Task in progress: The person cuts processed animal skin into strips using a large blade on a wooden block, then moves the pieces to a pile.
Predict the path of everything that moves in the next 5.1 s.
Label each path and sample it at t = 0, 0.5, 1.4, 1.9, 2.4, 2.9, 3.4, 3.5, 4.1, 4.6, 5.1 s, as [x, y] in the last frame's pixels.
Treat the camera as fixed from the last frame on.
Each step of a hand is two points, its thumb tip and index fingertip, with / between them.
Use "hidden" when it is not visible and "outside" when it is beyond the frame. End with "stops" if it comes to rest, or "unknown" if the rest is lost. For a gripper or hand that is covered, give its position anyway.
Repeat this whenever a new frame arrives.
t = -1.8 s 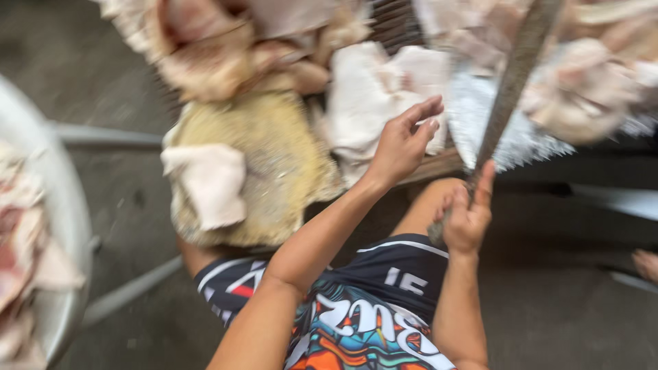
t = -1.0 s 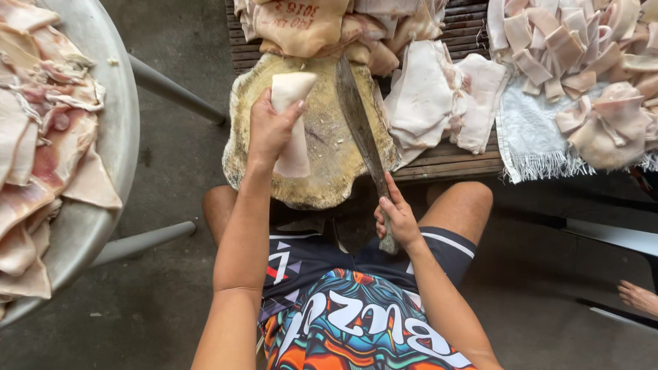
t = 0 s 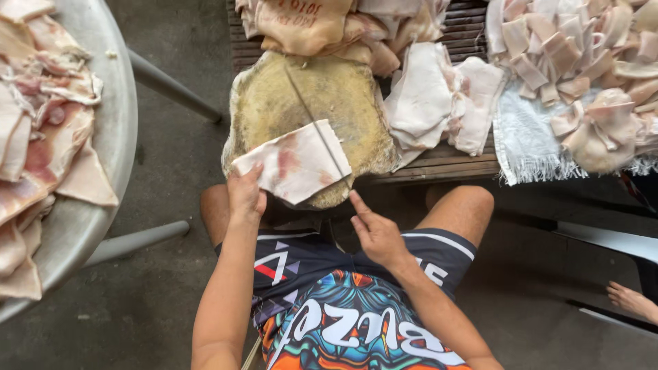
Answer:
large steel machete: [329, 149] [407, 114] [322, 148] [411, 113] [339, 169] [316, 161] [356, 117] [315, 160] [321, 162] [325, 170] [325, 148]
pale skin piece with red blotch: [296, 162] [298, 161] [305, 154] [307, 163] [299, 163] [301, 162] [303, 164] [299, 158] [302, 158] [239, 134] [311, 161]
left hand: [262, 165]/[256, 152] [261, 165]/[257, 151] [269, 159]/[266, 146] [269, 160]/[266, 146] [265, 156]/[261, 143] [272, 160]/[269, 151] [271, 160]/[269, 151] [271, 157]/[268, 151] [282, 160]/[279, 147] [222, 130]/[229, 121] [295, 180]/[287, 170]
right hand: [356, 223]/[356, 195] [393, 247]/[417, 231] [351, 220]/[349, 192] [383, 248]/[397, 236] [368, 216]/[366, 188] [342, 226]/[338, 199] [366, 238]/[372, 219] [345, 227]/[340, 200] [350, 231]/[348, 202] [354, 232]/[354, 203] [356, 216]/[353, 190]

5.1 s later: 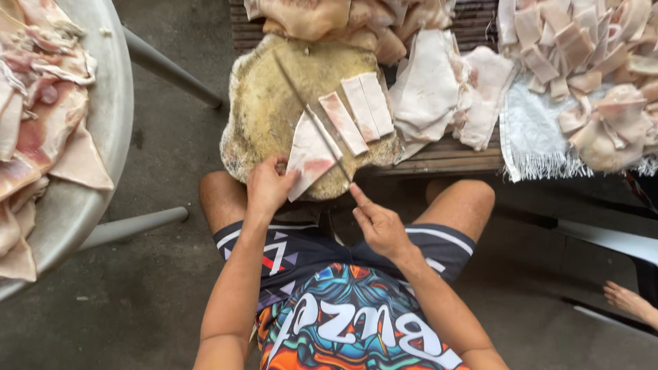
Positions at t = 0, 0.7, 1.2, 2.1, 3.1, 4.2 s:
large steel machete: [326, 141] [318, 143] [345, 102] [328, 145] [337, 137] [400, 120]
pale skin piece with red blotch: [311, 154] [311, 155] [310, 161] [312, 153] [318, 154] [341, 147]
left hand: [295, 173]/[286, 163] [295, 175]/[289, 169] [291, 177]/[288, 173] [304, 162]/[302, 161] [308, 157]/[299, 136] [332, 179]/[349, 146]
right hand: [356, 211]/[354, 185] [354, 212]/[354, 188] [380, 228]/[389, 195] [357, 211]/[356, 184] [358, 209]/[360, 180] [402, 190]/[411, 163]

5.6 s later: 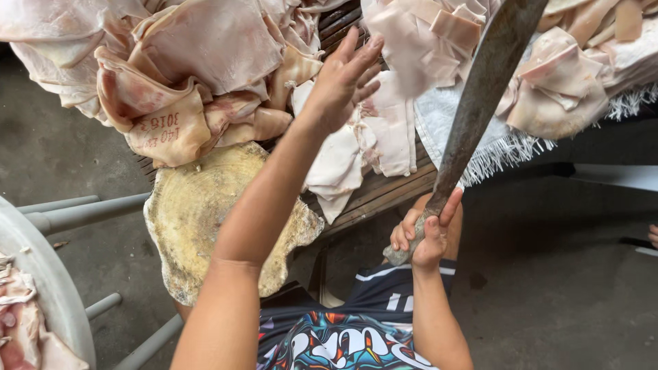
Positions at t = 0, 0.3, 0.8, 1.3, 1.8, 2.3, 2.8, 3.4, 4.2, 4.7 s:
large steel machete: [475, 113] [438, 123] [373, 151] [402, 132] [430, 127] [412, 140] [399, 157] [299, 196] [253, 268] [239, 278]
white tapered skin piece: [334, 152] [334, 152] [319, 147] [326, 139] [318, 134] [333, 135] [268, 240] [226, 216] [211, 234] [207, 244]
small ragged fat scrap: hidden hidden hidden hidden hidden hidden hidden [253, 245] [212, 267] [208, 275]
left hand: [376, 61]/[372, 47] [295, 161]/[290, 152] [292, 156]/[282, 141] [304, 130]/[302, 114] [319, 150]/[291, 141] [336, 145]/[308, 141] [258, 258]/[265, 235] [234, 244]/[221, 260] [205, 262]/[218, 268] [206, 273]/[221, 281]
right hand: [434, 225]/[459, 196] [424, 222]/[441, 191] [383, 234]/[394, 199] [395, 233]/[413, 202] [413, 230]/[434, 199] [401, 223]/[419, 193] [401, 231]/[414, 197] [338, 261]/[335, 225] [318, 326]/[301, 292] [294, 330]/[280, 296]

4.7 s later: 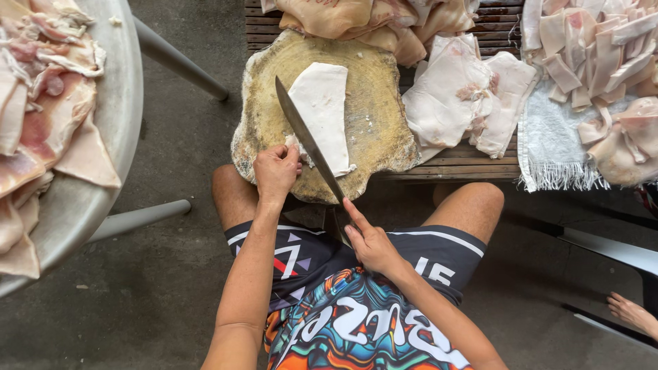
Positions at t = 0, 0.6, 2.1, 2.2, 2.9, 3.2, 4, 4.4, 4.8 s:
large steel machete: [321, 164] [332, 160] [361, 145] [362, 137] [357, 137] [368, 153] [373, 142] [367, 137] [359, 131]
white tapered skin piece: [322, 115] [326, 113] [339, 152] [337, 148] [332, 146] [349, 149] [343, 148] [342, 146] [325, 154]
small ragged fat scrap: [295, 147] [235, 134] hidden hidden hidden hidden hidden hidden hidden
left hand: [293, 145]/[298, 160] [232, 129]/[240, 137] [311, 137]/[309, 128] [312, 142]/[307, 133] [309, 140]/[304, 129] [330, 156]/[335, 141] [294, 151]/[308, 127] [300, 154]/[307, 155] [293, 180]/[303, 167]
right hand: [348, 231]/[347, 198] [364, 235]/[362, 204] [377, 204]/[379, 176] [378, 207]/[380, 178] [379, 206]/[378, 180] [387, 204]/[389, 176] [389, 200]/[392, 173] [387, 199]/[389, 173] [380, 212]/[385, 182]

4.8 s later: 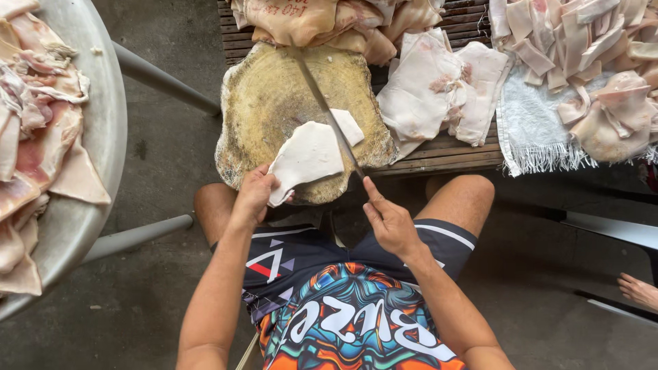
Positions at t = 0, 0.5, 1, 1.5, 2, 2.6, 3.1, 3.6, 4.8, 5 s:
large steel machete: [337, 132] [314, 113] [337, 139] [310, 116] [324, 115] [331, 155] [295, 134] [302, 121] [305, 158] [305, 150]
white tapered skin piece: [306, 157] [306, 159] [305, 153] [308, 160] [312, 158] [308, 169] [304, 162] [294, 152] [292, 159] [313, 157]
left hand: [280, 185]/[290, 172] [284, 188]/[285, 171] [286, 187]/[285, 178] [289, 179]/[291, 172] [292, 172]/[293, 167] [289, 167]/[289, 162] [289, 165]/[287, 159] [290, 157]/[283, 142] [281, 164]/[269, 154] [313, 162]/[301, 156]
right hand: [366, 210]/[368, 180] [364, 222]/[366, 190] [369, 205]/[368, 175] [362, 227]/[361, 203] [366, 218]/[367, 184] [362, 211]/[362, 181] [349, 233]/[349, 203] [353, 221]/[353, 191] [353, 215]/[345, 189] [343, 208]/[339, 181]

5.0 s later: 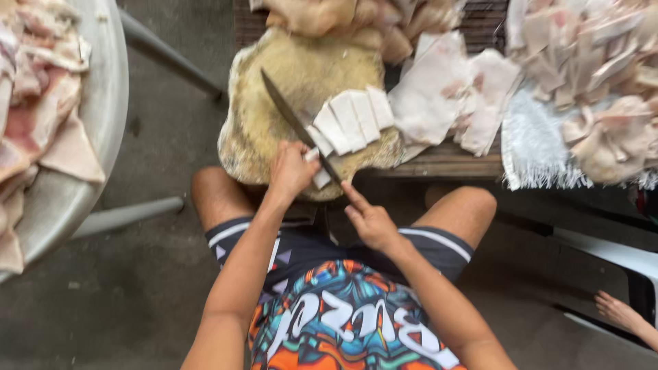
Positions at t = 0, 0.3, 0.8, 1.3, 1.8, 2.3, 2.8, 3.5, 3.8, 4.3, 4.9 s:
large steel machete: [314, 147] [353, 118] [415, 107] [404, 111] [410, 114] [421, 110] [595, 113] [525, 111] [519, 110] [446, 137] [442, 114]
white tapered skin piece: [321, 154] [337, 131] [347, 138] [351, 133] [344, 133] [346, 109] [577, 54] [583, 64] stops
small white skin trimming: hidden hidden hidden hidden hidden hidden hidden [437, 106] [432, 113] [435, 110] [405, 92]
left hand: [319, 159]/[307, 152] [316, 141]/[321, 129] [347, 171]/[381, 124] [305, 169]/[374, 150] [334, 139]/[355, 126] [329, 124]/[339, 105] [520, 77]/[495, 45] [435, 113]/[436, 106] [431, 113]/[432, 115] [437, 110]/[431, 115] [408, 84]/[415, 79]
right hand: [347, 208]/[346, 181] [374, 206]/[379, 175] [408, 192]/[423, 167] [403, 190]/[414, 162] [405, 189]/[418, 163] [413, 190]/[428, 164] [521, 185]/[554, 172] [485, 173]/[508, 156] [483, 169]/[509, 151] [428, 193]/[445, 171] [425, 193]/[444, 165]

